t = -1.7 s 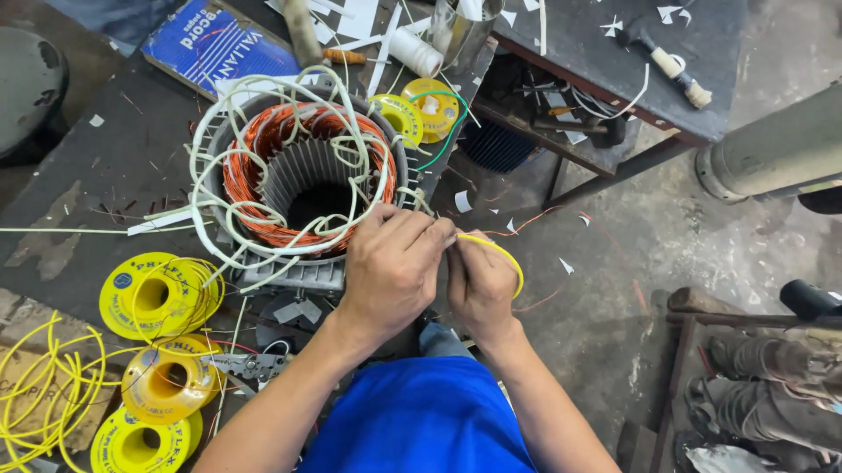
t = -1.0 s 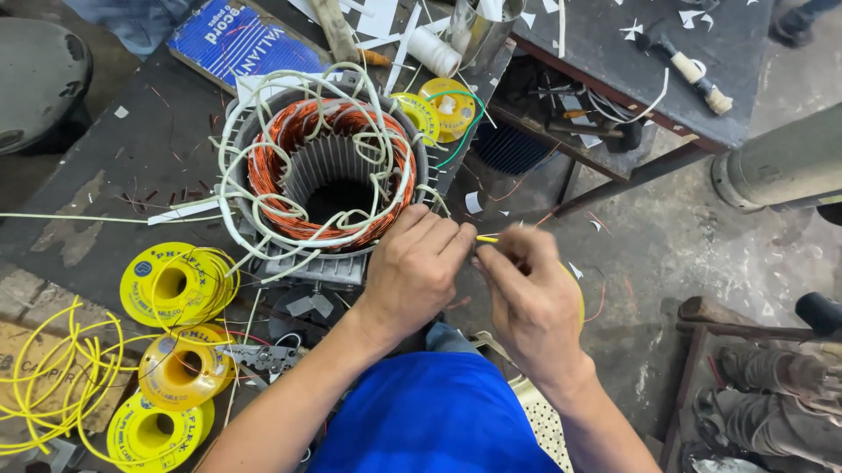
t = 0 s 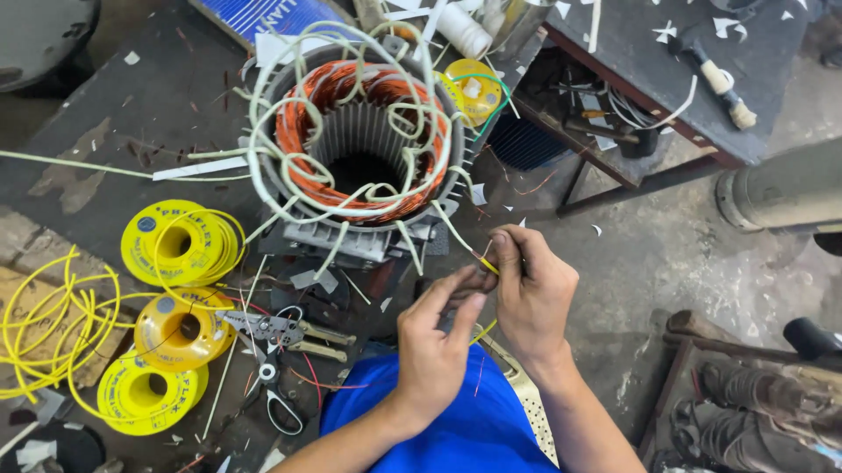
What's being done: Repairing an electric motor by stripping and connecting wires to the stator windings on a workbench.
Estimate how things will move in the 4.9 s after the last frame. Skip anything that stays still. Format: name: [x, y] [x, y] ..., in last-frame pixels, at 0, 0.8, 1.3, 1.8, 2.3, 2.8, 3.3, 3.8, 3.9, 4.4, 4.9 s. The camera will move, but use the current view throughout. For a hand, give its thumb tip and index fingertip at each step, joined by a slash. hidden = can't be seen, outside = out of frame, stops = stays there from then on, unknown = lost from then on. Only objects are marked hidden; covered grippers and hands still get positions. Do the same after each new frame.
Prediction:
short yellow insulated wire: [487, 267] [499, 296] [435, 345] [449, 344] [436, 339] [459, 341] [497, 276] [504, 265] [511, 264] [468, 327] [481, 301]
thin copper lead wire: [480, 372] [485, 241] [516, 254] [519, 230] [514, 207] [478, 230] [590, 301] [484, 248] [483, 241] [475, 314] [583, 253]
left hand: [478, 294]/[476, 269] [472, 264]/[475, 262] [478, 262]/[478, 257] [480, 252]/[486, 248] [475, 258]/[479, 253] [484, 256]/[487, 256] [476, 263]/[494, 260] [481, 253]/[490, 241] [492, 249]/[495, 237] [502, 251]/[503, 251] [491, 241]/[504, 237]
right hand: [502, 234]/[496, 238] [513, 242]/[490, 247] [532, 183]/[513, 169] [561, 202]/[536, 223] [585, 159]/[560, 177] [494, 222]/[471, 223] [466, 281]/[447, 297] [474, 294]/[422, 304] [513, 277]/[482, 274] [517, 311]/[518, 288] [569, 185]/[555, 214]

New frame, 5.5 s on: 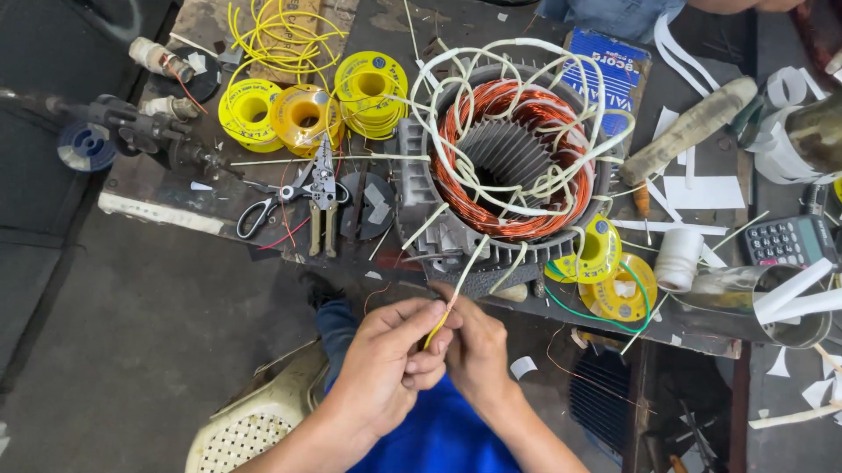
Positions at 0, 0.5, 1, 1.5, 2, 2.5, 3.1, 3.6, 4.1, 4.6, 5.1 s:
short yellow insulated wire: [435, 328] [436, 346] [365, 319] [392, 360] [425, 408] [460, 421] [347, 319] [363, 327] [447, 405] [353, 325] [435, 335]
thin copper lead wire: [450, 305] [433, 295] [384, 300] [465, 309] [458, 304] [405, 277] [358, 303] [481, 311] [422, 284] [450, 288] [470, 298]
left hand: [439, 305]/[445, 329] [446, 313]/[467, 308] [449, 312]/[462, 320] [444, 303]/[460, 324] [440, 300]/[457, 319] [461, 309]/[485, 309] [449, 310]/[461, 308] [453, 300]/[466, 317] [449, 292]/[469, 304] [442, 292]/[462, 302] [450, 296]/[466, 310]
right hand: [447, 317]/[438, 287] [423, 331]/[401, 302] [445, 322]/[440, 293] [507, 319]/[498, 304] [484, 300]/[470, 285] [386, 256]/[366, 283] [443, 304]/[447, 264] [523, 321]/[519, 312] [454, 294]/[374, 288] [480, 290]/[465, 271] [499, 308]/[496, 312]

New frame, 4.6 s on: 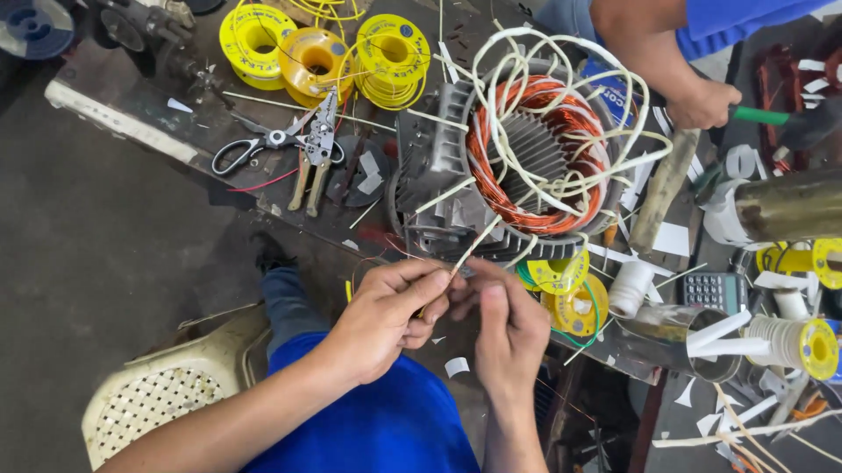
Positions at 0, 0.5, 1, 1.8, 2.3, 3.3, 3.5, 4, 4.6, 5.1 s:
short yellow insulated wire: [349, 290] [432, 316] [340, 290] [395, 364] [428, 408] [335, 307] [342, 302] [407, 398] [342, 299] [301, 259]
thin copper lead wire: [454, 273] [467, 287] [413, 259] [482, 301] [425, 276] [348, 297] [485, 304] [456, 290] [487, 262] [435, 254]
left hand: [448, 275]/[463, 289] [455, 280]/[467, 298] [457, 288]/[468, 309] [452, 283]/[460, 306] [446, 274]/[480, 302] [449, 295]/[439, 325] [453, 286]/[468, 303] [452, 288]/[455, 300] [453, 282]/[470, 292] [447, 280]/[450, 288]
right hand: [485, 281]/[471, 260] [488, 303]/[484, 307] [493, 315]/[480, 292] [526, 321]/[529, 327] [444, 272]/[400, 252] [425, 294]/[427, 290] [524, 330]/[517, 330] [457, 285]/[459, 270] [491, 291]/[501, 264] [449, 323]/[450, 312]

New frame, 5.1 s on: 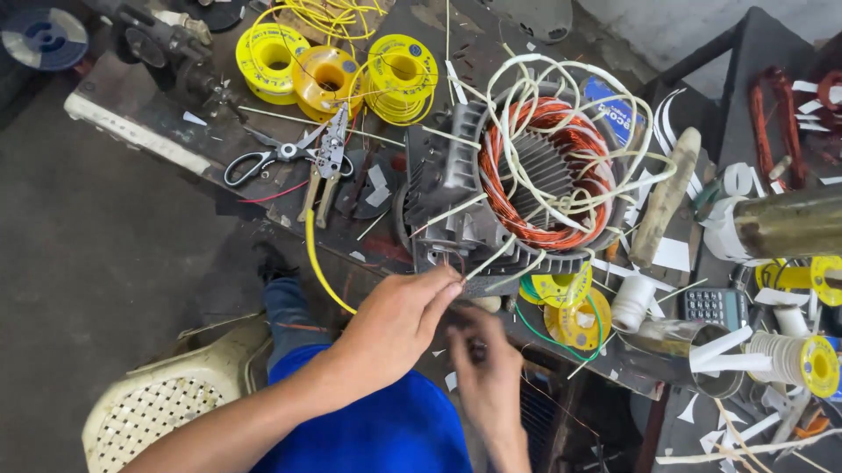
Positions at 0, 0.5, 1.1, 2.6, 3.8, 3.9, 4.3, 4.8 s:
short yellow insulated wire: [317, 267] [324, 267] [326, 268] [402, 382] [350, 318] stops
thin copper lead wire: [447, 263] [452, 269] [486, 283] [444, 293] [438, 271] [440, 272] [363, 282] [425, 300]
left hand: [460, 288]/[462, 297] [456, 289]/[455, 292] [462, 304]/[475, 295] [449, 298]/[469, 297] [466, 303]/[486, 288] [469, 303]/[488, 289] [468, 308]/[457, 339] [466, 302]/[457, 337]
right hand: [459, 331]/[459, 321] [449, 243]/[451, 232] [508, 289]/[503, 289] [407, 334]/[409, 293] [617, 371]/[669, 304] [596, 385]/[614, 328] [433, 263]/[451, 276] [413, 195]/[405, 150]

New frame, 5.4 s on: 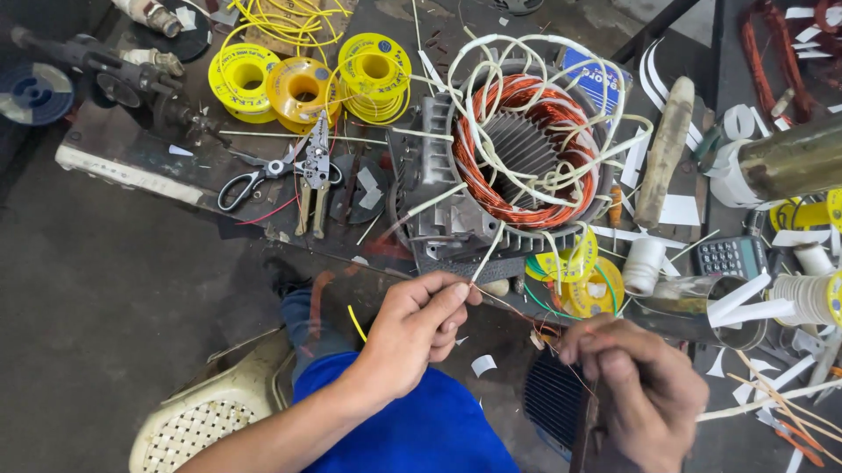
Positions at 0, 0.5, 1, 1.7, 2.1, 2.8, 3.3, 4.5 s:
short yellow insulated wire: [357, 323] [444, 395] [366, 317] [361, 323] [429, 376] [441, 362] [455, 383] hidden
thin copper lead wire: [516, 310] [458, 288] [489, 289] [508, 310] [486, 288] [492, 288] [438, 429] [499, 336]
left hand: [465, 288]/[478, 302] [453, 290]/[473, 294] [474, 289]/[484, 298] [471, 287]/[484, 303] [467, 284]/[479, 296] [469, 281]/[472, 300] [463, 290]/[464, 288] [477, 290]/[485, 307]
right hand: [602, 357]/[577, 343] [469, 312]/[466, 297] [499, 304]/[498, 289] [561, 341]/[551, 334] [524, 306]/[514, 306] [525, 320]/[518, 323] [448, 292]/[442, 277] [546, 372]/[554, 359]

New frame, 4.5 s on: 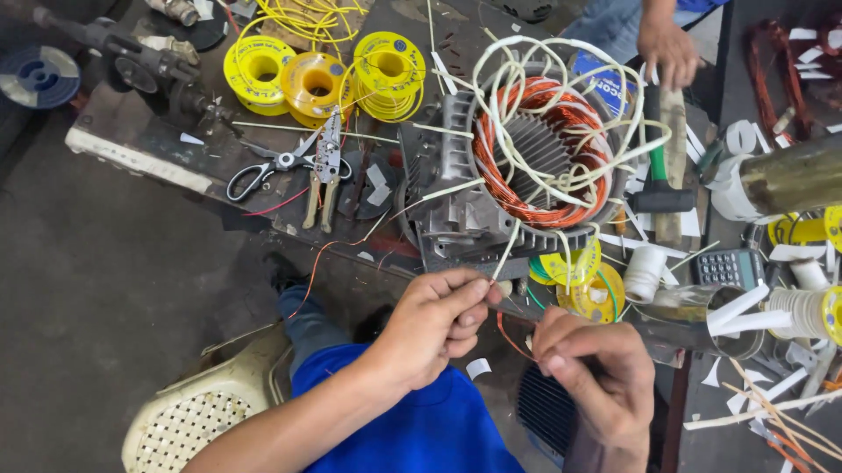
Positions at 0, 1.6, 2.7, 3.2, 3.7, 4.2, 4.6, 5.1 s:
short yellow insulated wire: hidden [402, 295] [402, 295] [402, 295] [405, 236] [445, 315] [446, 326] [445, 330]
thin copper lead wire: [510, 328] [467, 272] [467, 272] [467, 272] [479, 270] [492, 235] [497, 260] [500, 273]
wire stripper with beige handles: [326, 163] [322, 156] [156, 298] [614, 401] [509, 325] [505, 318] [510, 296] [513, 296]
left hand: [487, 284]/[495, 301] [332, 195]/[304, 165] [16, 299]/[106, 278] [547, 469]/[548, 449] [465, 272]/[483, 265] [475, 282]/[497, 268] [488, 289]/[504, 290] [493, 287]/[504, 293]
right hand: [558, 362]/[567, 350] [381, 358]/[387, 358] [449, 458]/[438, 368] [565, 420]/[572, 360] [491, 357]/[541, 312] [516, 364]/[542, 310] [528, 334]/[546, 283] [550, 343]/[552, 277]

